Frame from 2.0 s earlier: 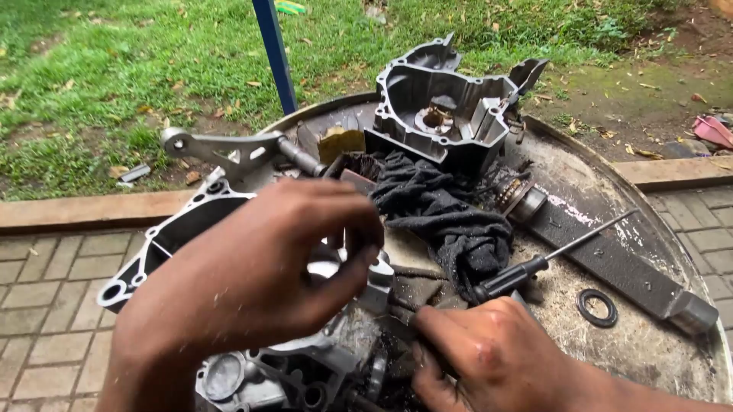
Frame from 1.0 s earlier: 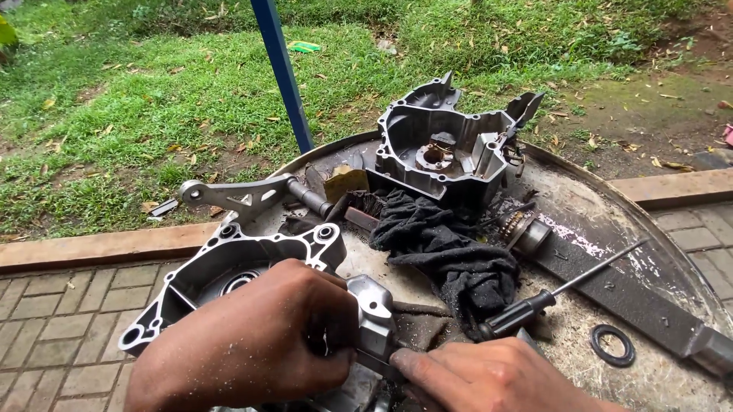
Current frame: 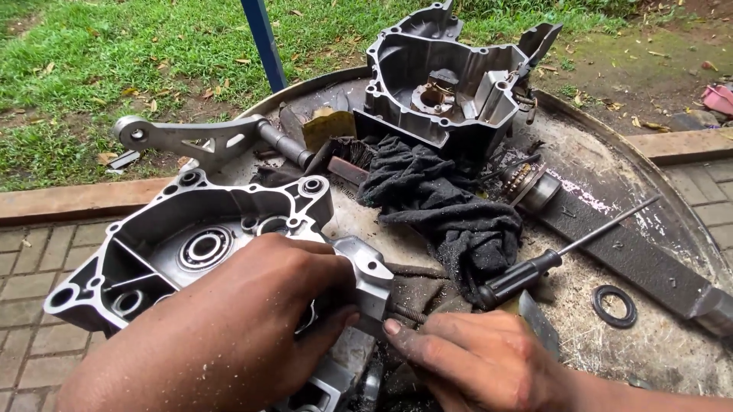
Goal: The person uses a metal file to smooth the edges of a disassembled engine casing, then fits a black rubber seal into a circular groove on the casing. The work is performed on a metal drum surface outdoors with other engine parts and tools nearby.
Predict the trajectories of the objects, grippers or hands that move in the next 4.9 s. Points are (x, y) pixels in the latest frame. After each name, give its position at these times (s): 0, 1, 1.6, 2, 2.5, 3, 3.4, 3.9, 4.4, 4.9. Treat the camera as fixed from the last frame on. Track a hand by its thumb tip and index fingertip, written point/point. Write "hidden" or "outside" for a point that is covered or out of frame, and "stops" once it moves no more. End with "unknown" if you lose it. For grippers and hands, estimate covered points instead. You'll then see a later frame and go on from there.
left hand: (352, 315)/(324, 332) (350, 312)/(316, 332) (345, 320)/(337, 328) (347, 314)/(317, 329) (345, 319)/(335, 324) (333, 323)/(324, 324) (354, 316)/(330, 324) (350, 308)/(330, 314) (333, 321)/(318, 335) (343, 321)/(327, 336)
right hand: (403, 347)/(395, 329) (413, 361)/(386, 332) (418, 352)/(392, 328) (411, 357)/(388, 333) (410, 366)/(389, 324) (417, 356)/(408, 344) (405, 353)/(426, 364) (407, 351)/(420, 357) (408, 356)/(403, 347) (410, 358)/(406, 349)

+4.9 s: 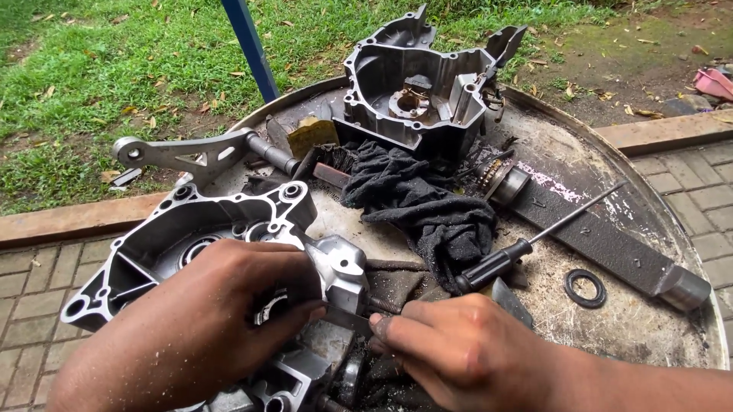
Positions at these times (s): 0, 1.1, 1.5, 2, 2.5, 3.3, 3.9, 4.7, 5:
flat metal file: (348, 320) (360, 340) (358, 347) (350, 357) (353, 352) (345, 352) (348, 351) (349, 350) (358, 370)
left hand: (324, 310)/(310, 324) (350, 330)/(326, 338) (310, 264)/(309, 245) (338, 247)/(304, 227) (335, 251)/(305, 226) (332, 252)/(308, 221) (334, 248)/(305, 226) (337, 247)/(312, 216) (332, 249)/(308, 224)
right hand: (385, 341)/(382, 333) (382, 352)/(376, 337) (380, 360)/(397, 366) (357, 370)/(398, 396) (363, 363)/(397, 386) (346, 359)/(383, 392) (346, 359)/(383, 396) (345, 358)/(384, 397) (338, 354)/(376, 402)

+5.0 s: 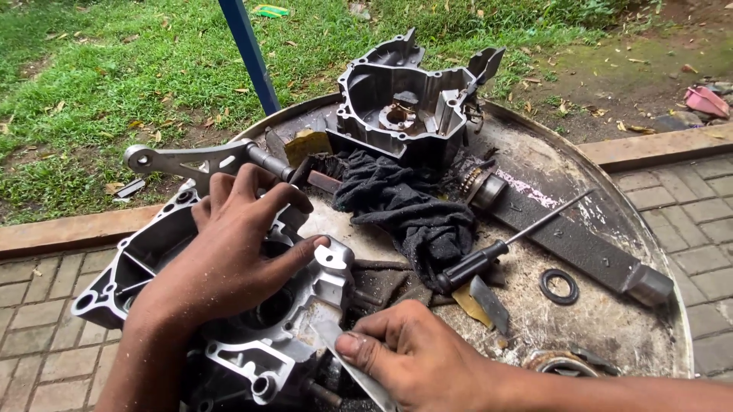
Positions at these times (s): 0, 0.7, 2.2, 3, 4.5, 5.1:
flat metal file: (348, 357) (358, 323) (356, 348) (356, 354) (351, 319) (353, 316)
silver engine casing half with bearings: (218, 280) (222, 273) (221, 285) (223, 290) (230, 289) (233, 285)
left hand: (326, 247)/(305, 224) (339, 294)/(303, 312) (354, 254)/(349, 268) (358, 277)/(333, 278) (365, 266)/(327, 274) (370, 265)/(338, 264)
right hand: (330, 342)/(365, 387) (379, 344)/(389, 337) (345, 325)/(369, 361) (340, 331)/(399, 364) (355, 323)/(418, 351) (350, 319)/(391, 363)

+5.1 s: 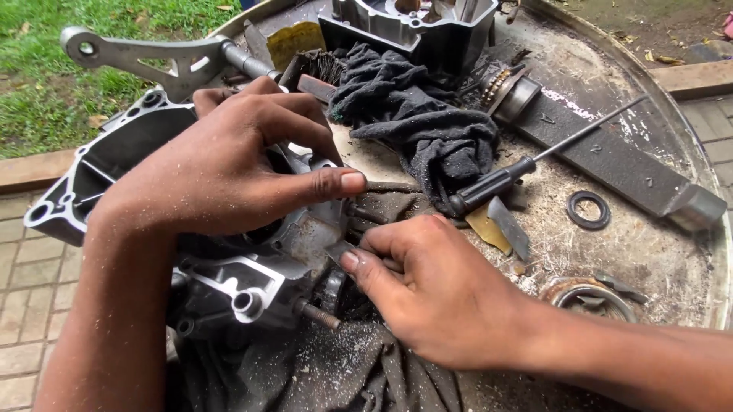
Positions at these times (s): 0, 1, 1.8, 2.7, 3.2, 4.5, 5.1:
flat metal file: (344, 253) (328, 256) (364, 230) (365, 235) (354, 221) (328, 232) (324, 235)
silver engine casing half with bearings: (195, 215) (198, 216) (192, 209) (185, 203) stops
left hand: (364, 193)/(326, 194) (356, 195)/(328, 190) (336, 228)/(310, 241) (312, 226)/(305, 229) (336, 237)/(307, 242) (308, 243)/(261, 257) (277, 261)/(278, 255)
right hand: (340, 257)/(387, 305) (324, 258)/(349, 308) (372, 246)/(380, 239) (393, 239)/(374, 218) (398, 254)/(371, 232) (383, 266)/(348, 237) (381, 262)/(340, 231)

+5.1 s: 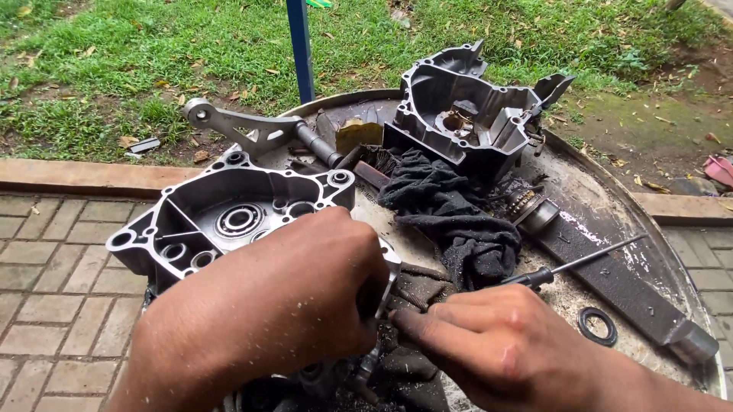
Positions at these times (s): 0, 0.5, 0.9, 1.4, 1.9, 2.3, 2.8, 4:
flat metal file: (385, 314) (386, 302) (390, 305) (386, 309) (391, 320) (384, 324) (387, 322) (389, 294)
left hand: (342, 331)/(340, 324) (339, 307)/(333, 313) (336, 318)/(327, 318) (335, 321)/(335, 328) (344, 331)/(352, 338) (332, 320)/(331, 331) (345, 329)/(350, 333) (334, 297)/(325, 293)
right hand: (433, 348)/(396, 311) (426, 337)/(395, 305) (434, 334)/(399, 304) (424, 343)/(389, 308) (441, 356)/(397, 323) (435, 384)/(396, 327) (434, 371)/(392, 319) (442, 332)/(404, 291)

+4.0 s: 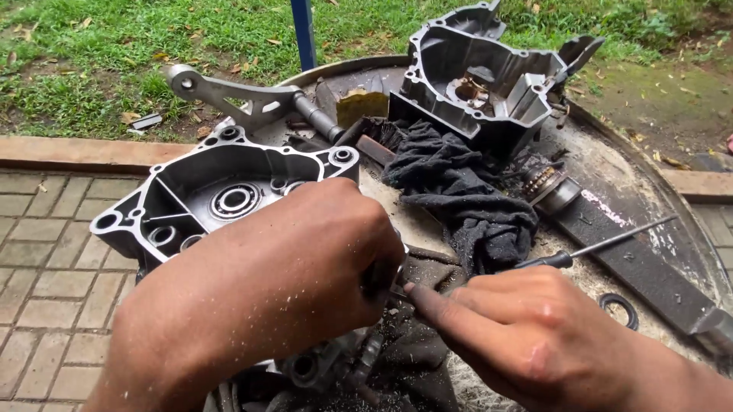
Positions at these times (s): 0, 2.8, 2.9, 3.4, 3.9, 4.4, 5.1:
flat metal file: (396, 291) (416, 295) (431, 301) (403, 314) (395, 301) (444, 335) (404, 327)
left hand: (336, 293)/(326, 290) (382, 306)/(403, 310) (378, 304)/(406, 308) (343, 310)/(349, 326) (338, 286)/(322, 300) (395, 312)/(365, 317) (385, 206)/(373, 181)
right hand: (454, 331)/(412, 286) (444, 309)/(465, 251) (436, 325)/(445, 271) (430, 328)/(440, 306) (420, 318)/(458, 322) (430, 356)/(461, 343) (423, 342)/(435, 325)

